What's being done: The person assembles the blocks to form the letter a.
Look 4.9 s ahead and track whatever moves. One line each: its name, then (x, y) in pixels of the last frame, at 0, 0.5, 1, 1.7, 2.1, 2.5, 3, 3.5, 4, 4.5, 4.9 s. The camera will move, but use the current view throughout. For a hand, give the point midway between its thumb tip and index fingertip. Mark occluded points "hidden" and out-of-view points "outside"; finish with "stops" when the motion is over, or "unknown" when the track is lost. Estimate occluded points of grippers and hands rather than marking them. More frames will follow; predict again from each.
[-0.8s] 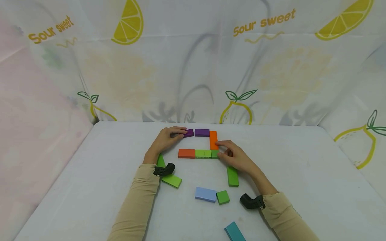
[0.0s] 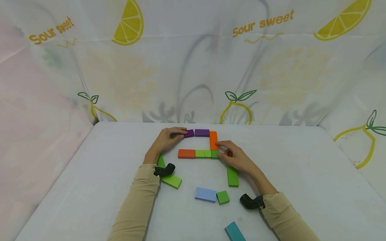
right hand: (213, 150) (214, 150) (214, 150) (214, 150) (213, 149) (213, 149) (213, 150) (213, 150) (214, 149) (219, 148) (227, 154)

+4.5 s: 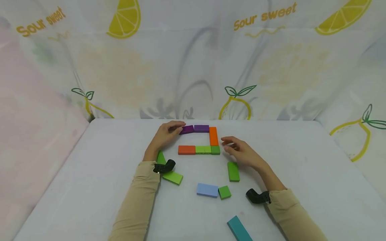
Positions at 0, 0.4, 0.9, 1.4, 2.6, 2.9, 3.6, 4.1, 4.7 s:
green rectangular block: (233, 171) (233, 171) (233, 171) (233, 171) (233, 172) (232, 173) (232, 173) (228, 171) (225, 169)
left hand: (180, 127) (180, 127) (177, 125) (167, 143) (159, 158) (160, 160) stops
right hand: (220, 145) (228, 150) (232, 163) (236, 170) (231, 176) (231, 175) (231, 174) (227, 173) (224, 172)

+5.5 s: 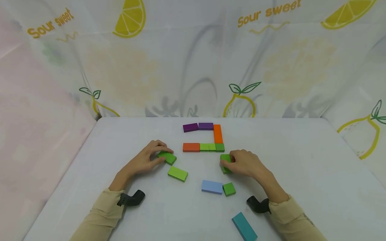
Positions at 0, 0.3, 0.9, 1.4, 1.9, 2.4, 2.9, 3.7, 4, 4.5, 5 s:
green rectangular block: (226, 163) (223, 162) (222, 159) stops
right hand: (225, 165) (222, 163) (221, 162) (220, 161) (219, 159) (219, 159) (219, 158) (221, 157) (215, 157) (197, 166) (183, 173)

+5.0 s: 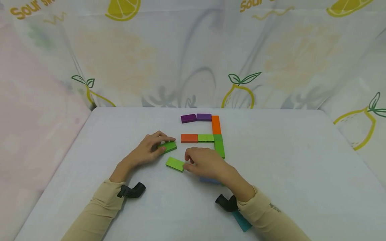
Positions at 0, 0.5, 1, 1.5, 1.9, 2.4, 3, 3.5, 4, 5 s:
green rectangular block: (168, 147) (168, 147) (170, 148) (172, 149) (172, 149) (173, 149) (175, 148) stops
lime green rectangular block: (176, 164) (175, 164) (175, 164) (177, 165) (181, 165) stops

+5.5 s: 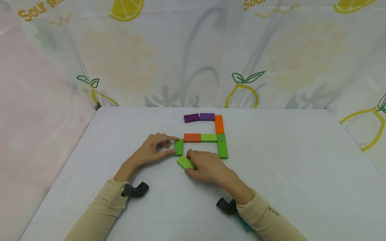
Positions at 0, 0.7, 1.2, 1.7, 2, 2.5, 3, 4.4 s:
light blue rectangular block: hidden hidden hidden (213, 178) (213, 178) (212, 177) (212, 176) (209, 170)
left hand: (173, 147) (173, 147) (172, 146) (171, 145) (173, 146) (187, 163) (187, 169) (184, 168)
right hand: (184, 166) (184, 165) (184, 165) (195, 162) (204, 164) (206, 175) (205, 178) (202, 171)

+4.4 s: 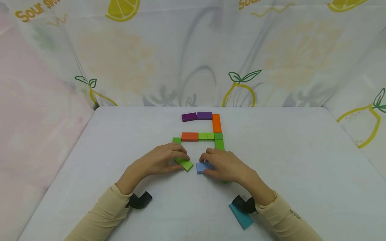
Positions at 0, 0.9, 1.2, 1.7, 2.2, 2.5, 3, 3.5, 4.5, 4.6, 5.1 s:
small green square block: (227, 179) (227, 179) (227, 179) (227, 179) (227, 179) (227, 179) (227, 179) (227, 179) (227, 177) (227, 176) (224, 169)
right hand: (199, 169) (197, 168) (197, 168) (197, 167) (196, 167) (200, 165) (209, 162) (217, 169) (228, 179) (228, 179) (225, 172)

